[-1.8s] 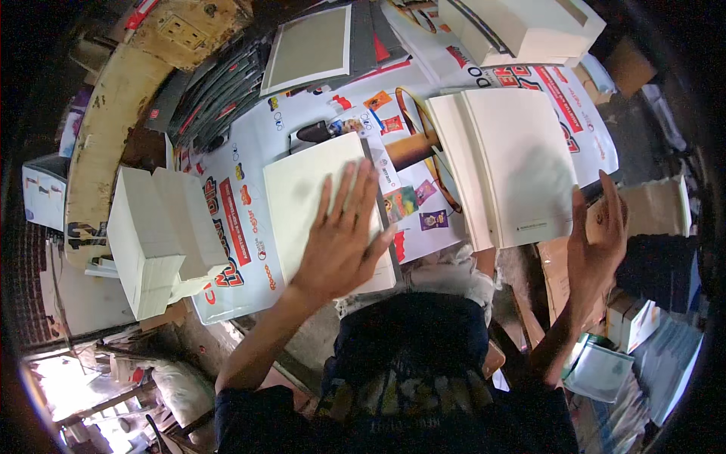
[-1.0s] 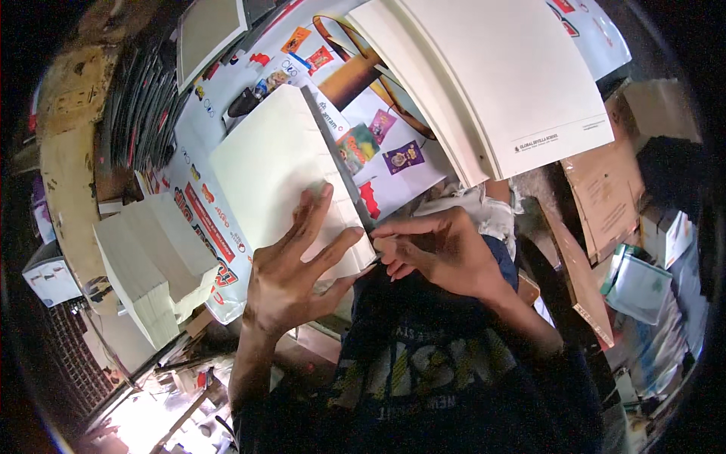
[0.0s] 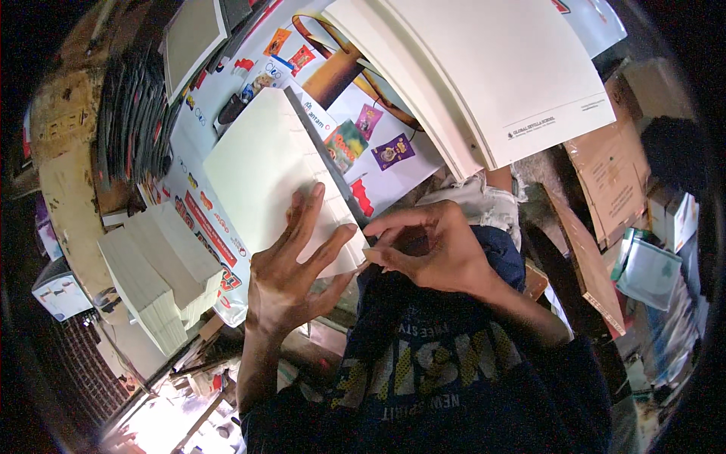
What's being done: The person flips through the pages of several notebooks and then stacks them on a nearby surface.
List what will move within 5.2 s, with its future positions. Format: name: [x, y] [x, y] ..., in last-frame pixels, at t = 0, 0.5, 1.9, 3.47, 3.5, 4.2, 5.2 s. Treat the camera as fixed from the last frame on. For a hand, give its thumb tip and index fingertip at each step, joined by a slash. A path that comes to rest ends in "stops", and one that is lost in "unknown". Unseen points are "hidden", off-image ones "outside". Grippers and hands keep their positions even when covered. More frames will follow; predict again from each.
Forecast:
stack of cream notebooks: [479, 73] [479, 73] [479, 73] [479, 73] [479, 73] [468, 44] [269, 166]
thin block of cream notebooks: [281, 179] [273, 179] [276, 186] [495, 35] [495, 35] [489, 33] hidden
dark gray cover sheet: [331, 161] [331, 161] [331, 161] [182, 38] [199, 31] [201, 22] [217, 15]
left hand: [343, 272]/[351, 226] [313, 269]/[310, 224] [332, 258]/[292, 203] [254, 92]/[251, 29] [264, 65]/[269, 2] [272, 24]/outside [277, 225]/[234, 188]
right hand: [376, 253]/[371, 236] [373, 249]/[373, 230] [346, 290]/[350, 235] [617, 94]/[628, 62] [617, 92]/[626, 60] [536, 119]/[509, 98] [373, 166]/[368, 100]

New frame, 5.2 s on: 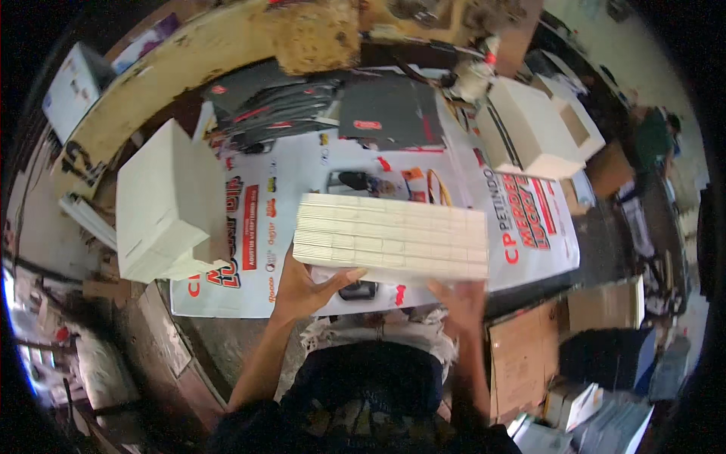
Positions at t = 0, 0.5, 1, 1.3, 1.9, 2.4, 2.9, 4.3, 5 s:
stack of cream notebooks: [391, 238] [399, 237] [378, 154] [108, 139] [151, 177] [141, 181] stops
thick block of cream notebooks: [535, 125] [535, 125] [535, 125] [535, 125] [535, 125] [530, 145] [434, 256] [372, 244] [371, 246]
dark gray cover sheets with red logo: hidden hidden hidden hidden hidden hidden [440, 319] [425, 221] [425, 221]
left hand: [357, 271]/[335, 226] [416, 297]/[412, 161] [359, 234]/[287, 152] [57, 135]/[69, 123] [100, 172]/[92, 150] [320, 270]/[301, 250] [329, 233]/[366, 235] [361, 338]/[398, 312] [358, 338]/[393, 311]
right hand: [427, 277]/[446, 246] [429, 280]/[454, 236] [418, 280]/[447, 228] [414, 282]/[438, 233] [576, 171]/[553, 178] [555, 172]/[538, 165] [502, 241]/[485, 244] [402, 330]/[397, 322] [391, 332]/[396, 321]

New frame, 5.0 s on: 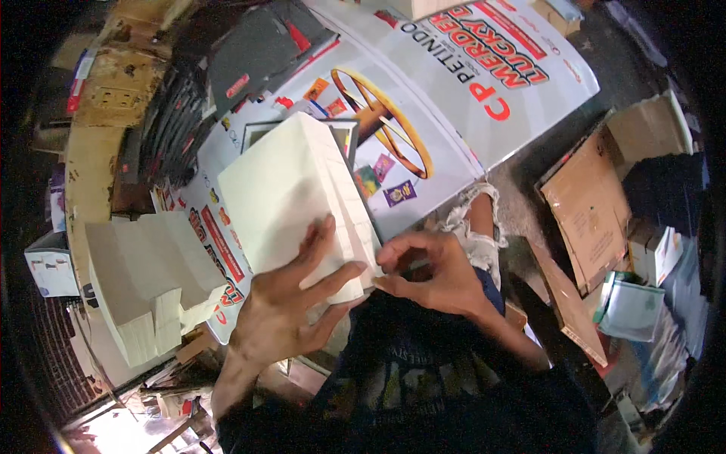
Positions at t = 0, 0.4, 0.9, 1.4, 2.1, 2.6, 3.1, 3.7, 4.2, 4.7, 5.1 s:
thick block of cream notebooks: [297, 207] [283, 234] [305, 202] [305, 206] [305, 205] [305, 202] [302, 201] [315, 234] hidden hidden hidden
cream notebook: hidden [305, 201] [460, 121] stops
cream notebook: hidden hidden hidden hidden hidden hidden [291, 195] [294, 205] [302, 208] [299, 207] [291, 208]
left hand: [340, 308]/[359, 266] [386, 321]/[344, 237] [379, 290]/[378, 245] [359, 293]/[369, 247] [363, 291]/[369, 247] [360, 292]/[371, 247] [355, 290]/[365, 244] [315, 276]/[309, 215] [278, 259]/[255, 237] [267, 273]/[272, 248] [238, 281]/[264, 250]
right hand: [382, 281]/[385, 263] [376, 270]/[373, 236] [539, 142]/[549, 120] [389, 273]/[381, 265] [392, 275]/[382, 268] [388, 275]/[384, 269] [384, 272]/[386, 261] [376, 290]/[376, 258] [374, 283]/[381, 247] [364, 276]/[336, 255] [342, 239]/[312, 199]

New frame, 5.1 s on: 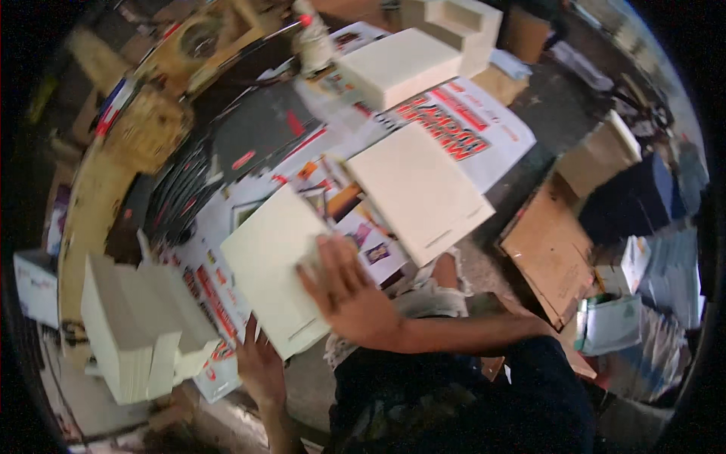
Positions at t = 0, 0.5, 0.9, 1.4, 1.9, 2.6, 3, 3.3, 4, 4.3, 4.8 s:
cream notebook: [284, 270] [363, 203] [365, 205] [365, 204] [361, 202] [528, 130] [418, 179] stops
left hand: [232, 337]/[255, 312] [345, 292]/[316, 253] [340, 294]/[311, 256] [336, 299]/[309, 259] [339, 303]/[308, 262] [326, 312]/[299, 272] [352, 326]/[347, 287] [343, 331]/[336, 292] [340, 334]/[335, 293] stops
right hand: [327, 296]/[303, 261] [372, 242]/[371, 239] [377, 241]/[374, 239] [375, 243]/[375, 240] [373, 245]/[378, 238] [541, 197]/[541, 176] [479, 252]/[455, 186] [389, 296]/[388, 289] [355, 316]/[351, 313] [358, 313]/[358, 305] [353, 326]/[356, 301]

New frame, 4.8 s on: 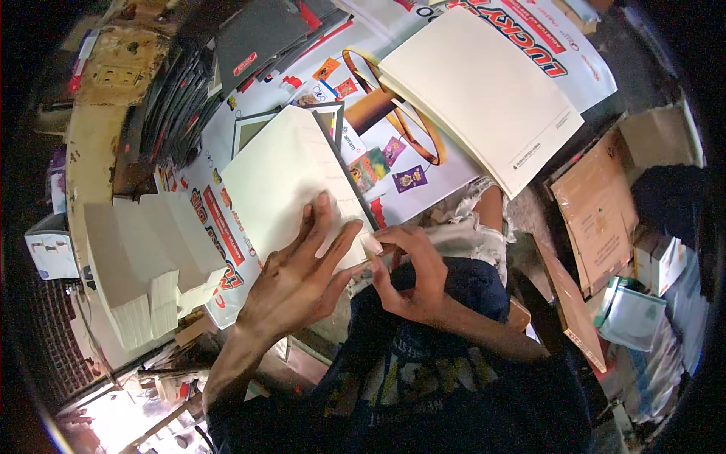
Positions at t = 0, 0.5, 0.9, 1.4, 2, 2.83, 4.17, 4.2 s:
thick block of cream notebooks: [297, 193] [281, 212] [273, 206] [266, 201] [294, 190] [279, 193] stops
cream notebook: [288, 187] [280, 192] [292, 200] [310, 164] [595, 112] [464, 125] [489, 86] [489, 86]
left hand: [349, 271]/[352, 223] [322, 262]/[313, 189] [204, 266]/[209, 241] [314, 221]/[271, 187] [322, 224]/[286, 186] [339, 272]/[335, 225] [332, 271]/[330, 220] [325, 271]/[322, 219]
right hand: [372, 265]/[379, 237] [346, 271]/[319, 249] [326, 250]/[299, 216] [350, 234]/[351, 168] [566, 120]/[584, 80] [481, 207]/[450, 175] [368, 256]/[355, 201] [368, 254]/[356, 200]

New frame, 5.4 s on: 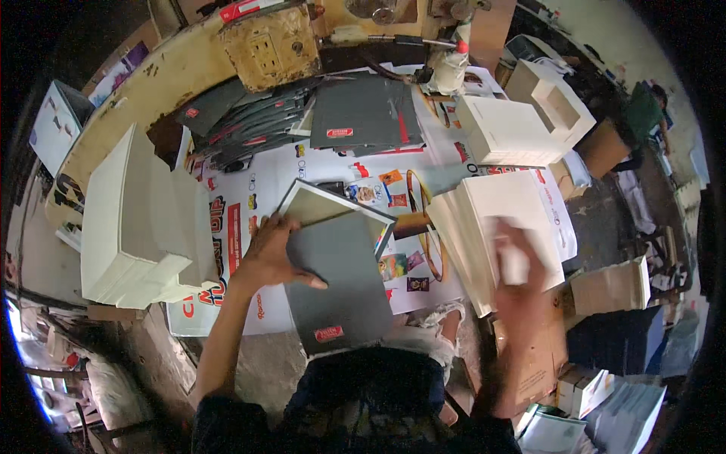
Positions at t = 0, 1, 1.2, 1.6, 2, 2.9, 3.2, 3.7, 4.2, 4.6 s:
dark gray cover sheets with red logo: [335, 272] [324, 270] [345, 226] [372, 112] stops
thick block of cream notebooks: [505, 129] [505, 129] [505, 129] [505, 129] [505, 129] [505, 138] [528, 132] [414, 183] [299, 273] [309, 295]
dark gray cover sheet with white text: hidden hidden hidden hidden hidden hidden hidden hidden [327, 204] [453, 125]
left hand: [314, 280]/[295, 226] [271, 278]/[270, 259] [275, 236]/[280, 219] [330, 113]/[332, 111] [350, 202]/[340, 191] [491, 126]/[478, 134] [523, 106]/[514, 111] [304, 209]/[327, 189] [283, 313]/[279, 296] [295, 314]/[298, 299]
right hand: [496, 253]/[497, 232] [362, 338]/[349, 299] [426, 284]/[447, 248] [405, 337]/[403, 316] [562, 151]/[562, 159] [557, 159]/[543, 173] [581, 141]/[566, 143] [450, 204]/[478, 168] [321, 264]/[322, 245] [519, 168]/[517, 163]

